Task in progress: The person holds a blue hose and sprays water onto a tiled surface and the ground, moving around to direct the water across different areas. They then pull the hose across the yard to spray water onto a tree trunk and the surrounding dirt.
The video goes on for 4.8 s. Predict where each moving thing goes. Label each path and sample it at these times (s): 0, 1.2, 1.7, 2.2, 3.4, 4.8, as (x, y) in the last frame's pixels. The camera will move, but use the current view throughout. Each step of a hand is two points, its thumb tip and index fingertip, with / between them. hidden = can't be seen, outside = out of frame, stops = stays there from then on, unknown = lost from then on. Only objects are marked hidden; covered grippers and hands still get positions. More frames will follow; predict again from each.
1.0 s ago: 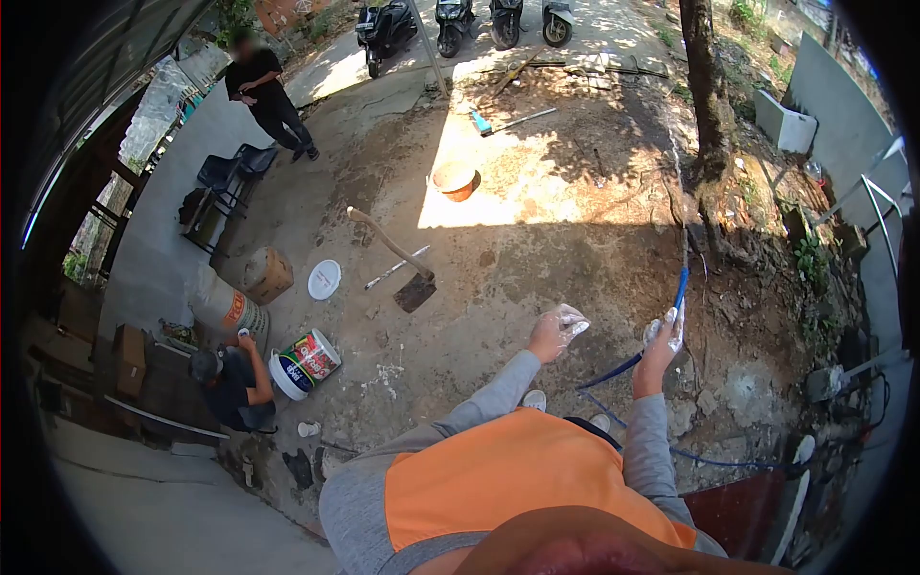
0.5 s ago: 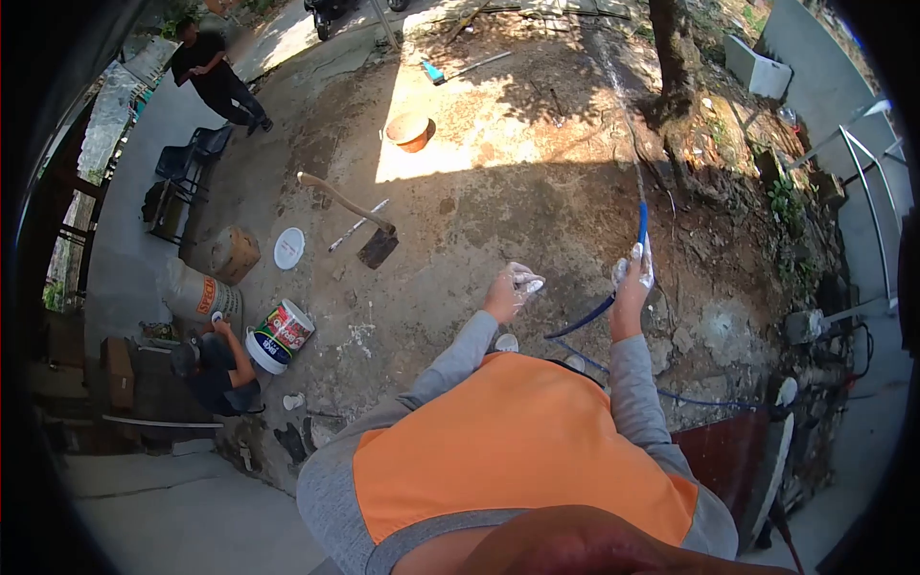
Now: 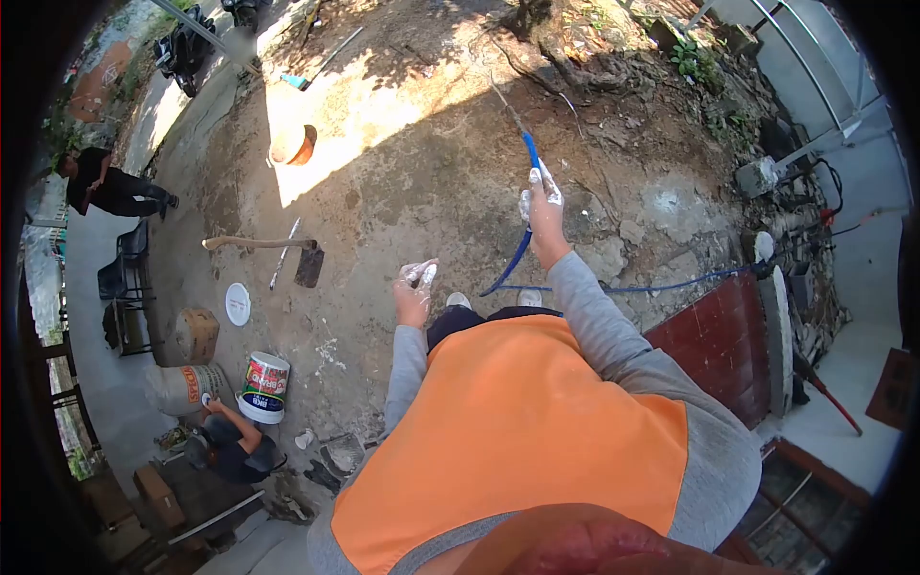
blue hose: (517, 256) (486, 394) (441, 467) (432, 470) (559, 441) (644, 488)
left hand: (432, 270)/(433, 263) (488, 339)/(498, 330) (467, 449)/(482, 443) (453, 465)/(462, 461) (548, 391)/(555, 389) (639, 461)/(640, 456)
right hand: (533, 174)/(532, 164) (499, 477)/(509, 475) (395, 496)/(405, 494) (403, 491)/(409, 488) (595, 510)/(603, 506) (667, 527)/(673, 522)

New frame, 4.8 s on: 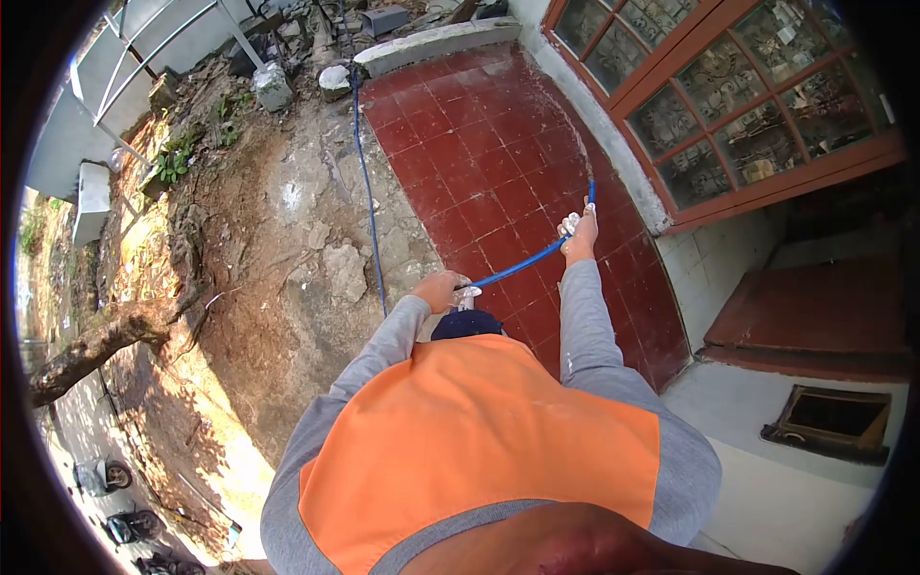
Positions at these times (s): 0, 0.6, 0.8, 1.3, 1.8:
blue hose: (520, 266) (525, 236) (522, 237) (510, 234) (514, 243)
left hand: (469, 296)/(468, 288) (475, 271)/(472, 263) (475, 272)/(470, 265) (460, 274)/(460, 265) (462, 276)/(462, 267)
right hand: (591, 206)/(587, 196) (573, 178)/(564, 171) (559, 177)/(550, 172) (543, 169)/(532, 167) (549, 185)/(540, 184)

